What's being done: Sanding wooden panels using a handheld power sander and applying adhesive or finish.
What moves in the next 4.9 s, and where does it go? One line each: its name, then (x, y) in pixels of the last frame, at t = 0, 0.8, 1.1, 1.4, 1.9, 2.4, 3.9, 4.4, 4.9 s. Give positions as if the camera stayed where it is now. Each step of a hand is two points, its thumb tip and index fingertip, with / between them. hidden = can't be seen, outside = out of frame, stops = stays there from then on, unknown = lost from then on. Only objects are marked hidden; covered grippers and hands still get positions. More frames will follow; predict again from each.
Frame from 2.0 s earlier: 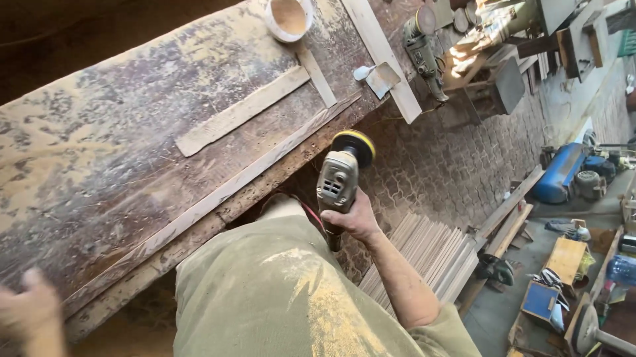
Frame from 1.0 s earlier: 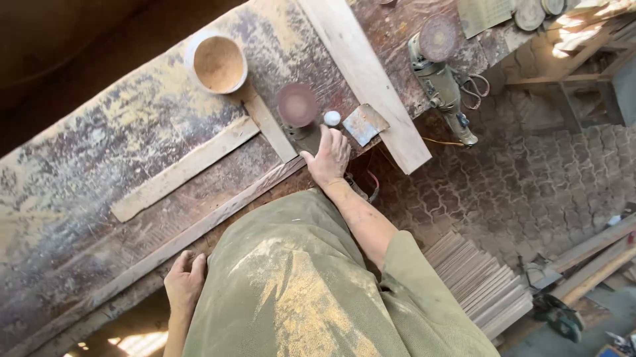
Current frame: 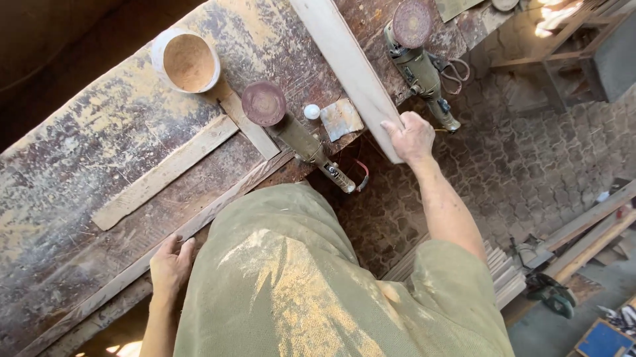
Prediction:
pale beveled wooden panel: (343, 60) outside (133, 245) (150, 230) (153, 223) stops
small white glue bottle: (312, 112) (312, 112) (312, 112) (312, 112) (312, 112) (317, 108) (92, 305) (80, 323) (96, 323)
left hand: (190, 241)/(179, 236) outside (141, 243)/(120, 242) (169, 232)/(151, 237) (64, 296)/(55, 305) (153, 300)/(142, 319) (107, 298)/(106, 301) (96, 314)/(95, 317) (102, 326)/(105, 324)
right hand: (382, 124)/(405, 131) (166, 269)/(163, 248) (232, 253)/(234, 236) (259, 250)/(264, 235) (321, 161)/(325, 152) (327, 108)/(340, 76) (200, 220)/(205, 212) (190, 220)/(199, 214) (172, 146)/(178, 143)

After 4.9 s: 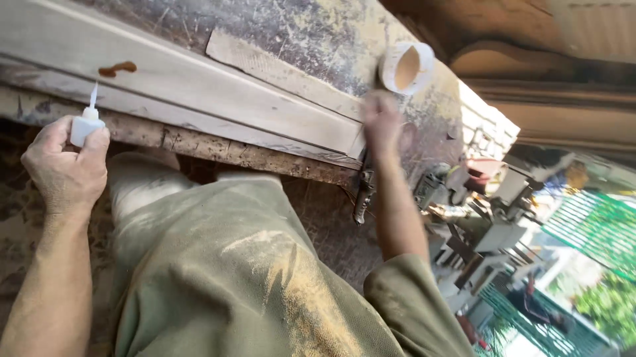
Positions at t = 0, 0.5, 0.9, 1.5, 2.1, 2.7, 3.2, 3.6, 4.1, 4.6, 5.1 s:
small white glue bottle: (87, 127) (150, 200) (107, 194) (119, 175) (296, 155) (135, 157) outside outside outside (94, 85) (62, 89)
flat square metal scraper: (399, 178) (399, 178) (399, 178) (399, 178) (407, 186) (321, 147) (163, 107) (33, 62) (50, 81) (303, 111) (303, 112)
left hand: (95, 138)/(91, 136) (159, 199)/(146, 192) (121, 194)/(111, 188) (135, 185)/(130, 164) (304, 168)/(304, 151) (144, 168)/(137, 146) outside outside outside (100, 97)/(95, 89) (73, 101)/(66, 95)
right hand: (366, 101)/(365, 102) (395, 80)/(393, 77) (321, 92)/(320, 91) (259, 170)/(263, 169) (390, 178)/(399, 175) (317, 161)/(318, 140) (185, 123)/(160, 92) (92, 89)/(45, 52) (105, 104)/(51, 48) (289, 123)/(303, 104) (289, 124)/(302, 104)

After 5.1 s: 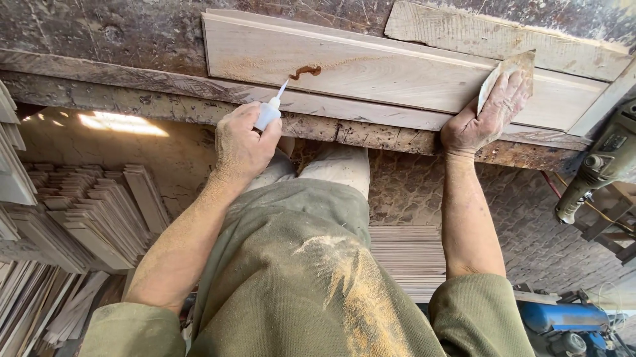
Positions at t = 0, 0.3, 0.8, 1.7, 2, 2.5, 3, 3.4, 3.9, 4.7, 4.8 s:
small white glue bottle: (268, 113) (265, 118) (169, 142) (444, 119) (438, 120) (425, 118) (362, 134) (375, 148) (372, 164) (383, 163) (379, 162)
flat square metal scraper: (507, 81) (509, 84) (241, 63) (557, 101) (567, 100) (571, 100) (415, 99) (613, 109) (613, 109) (545, 93) (456, 98)
left hand: (276, 121)/(270, 115) (269, 126)/(264, 119) (176, 157)/(172, 145) (448, 128)/(437, 110) (446, 127)/(434, 116) (430, 126)/(422, 110) (370, 143)/(362, 123) (381, 155)/(373, 140) (380, 171)/(372, 157) (392, 170)/(383, 155) (386, 169)/(378, 154)
right hand: (482, 101)/(508, 71) (484, 99)/(508, 73) (259, 94)/(233, 58) (543, 109)/(569, 88) (560, 117)/(582, 93) (561, 115)/(584, 91) (444, 125)/(436, 87) outside outside (527, 107)/(530, 80) (456, 109)/(443, 80)

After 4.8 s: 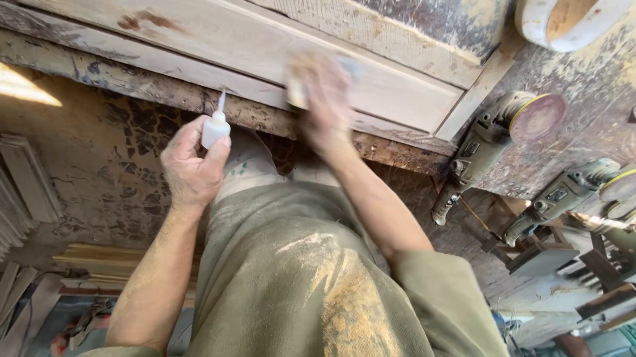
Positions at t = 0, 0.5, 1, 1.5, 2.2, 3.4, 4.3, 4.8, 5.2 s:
power sander with yellow-rimmed disc: (485, 149) (485, 149) (485, 149) (485, 149) (485, 149) (485, 149) (473, 154) (110, 94) (73, 116)
small white glue bottle: (216, 130) (157, 110) (74, 78) (104, 71) (283, 87) (483, 174) (523, 152) stops
flat square metal scraper: (318, 79) (356, 91) (236, 63) (346, 95) (424, 105) (551, 163) stops
left hand: (223, 138)/(217, 121) (154, 117)/(146, 102) (63, 84)/(65, 75) (90, 73)/(91, 73) (278, 97)/(270, 93) (479, 206)/(501, 188) (306, 187)/(302, 147) (131, 201)/(124, 192) (142, 208)/(135, 190)
right hand: (327, 95)/(305, 59) (340, 107)/(336, 71) (243, 91)/(201, 41) (310, 102)/(309, 72) (398, 112)/(424, 94) (491, 182)/(498, 169) (430, 173)/(449, 141) (33, 145)/(77, 104) (34, 168)/(64, 126)

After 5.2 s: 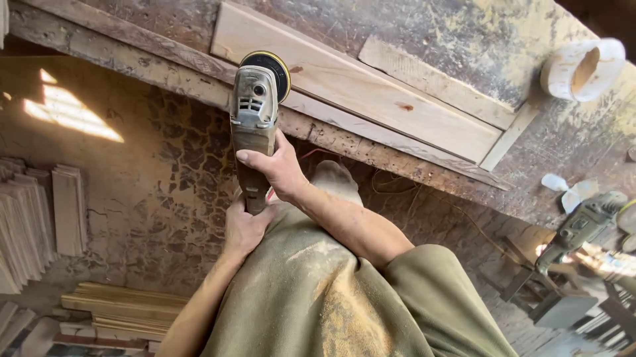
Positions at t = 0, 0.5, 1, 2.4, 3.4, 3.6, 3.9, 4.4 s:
power sander with yellow-rimmed disc: (255, 124) (343, 127) (320, 115) (321, 133) (307, 124) (213, 94) (302, 123) (463, 177)
left hand: (278, 202)/(266, 190) (309, 185)/(300, 186) (279, 172)/(279, 182) (301, 193)/(296, 201) (279, 183)/(274, 190) (216, 165)/(227, 181) (282, 180)/(278, 191) (426, 211)/(402, 206)
right hand: (243, 154)/(250, 130) (330, 137)/(320, 128) (300, 134)/(298, 123) (312, 158)/(311, 140) (292, 146)/(291, 135) (204, 123)/(214, 102) (292, 144)/(293, 126) (458, 188)/(447, 175)

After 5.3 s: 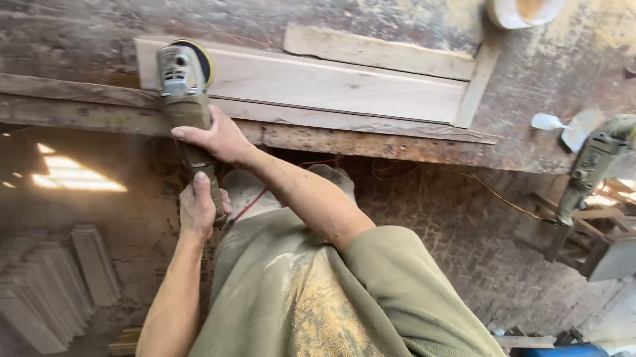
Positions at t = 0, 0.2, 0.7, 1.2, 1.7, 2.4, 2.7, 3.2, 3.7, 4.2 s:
power sander with yellow-rimmed disc: (189, 114) (292, 129) (524, 171) (595, 206) (579, 161) (598, 138) (596, 137) (558, 128) (504, 116) (504, 116)
pale beveled wooden panel: (303, 81) (303, 81) (303, 81) (303, 81) (303, 81) (303, 81) (303, 81) (331, 86) (227, 89) outside
white tub of sawdust: (525, 10) (525, 10) (525, 10) (525, 10) (525, 10) (602, 63) (607, 76) stops
left hand: (199, 171)/(221, 182) (276, 177)/(280, 193) (443, 198)/(424, 191) (475, 238)/(461, 220) (426, 137)/(403, 131) (600, 46)/(592, 41) (523, 43)/(511, 28) (313, 79)/(297, 50) (197, 82)/(186, 96) outside
right hand: (181, 132)/(189, 117) (273, 140)/(270, 128) (467, 156)/(454, 150) (523, 190)/(501, 163) (501, 145)/(540, 132) (509, 136)/(545, 126) (500, 138)/(539, 126) (500, 137)/(535, 129) (346, 167)/(356, 166) (367, 152)/(373, 161)

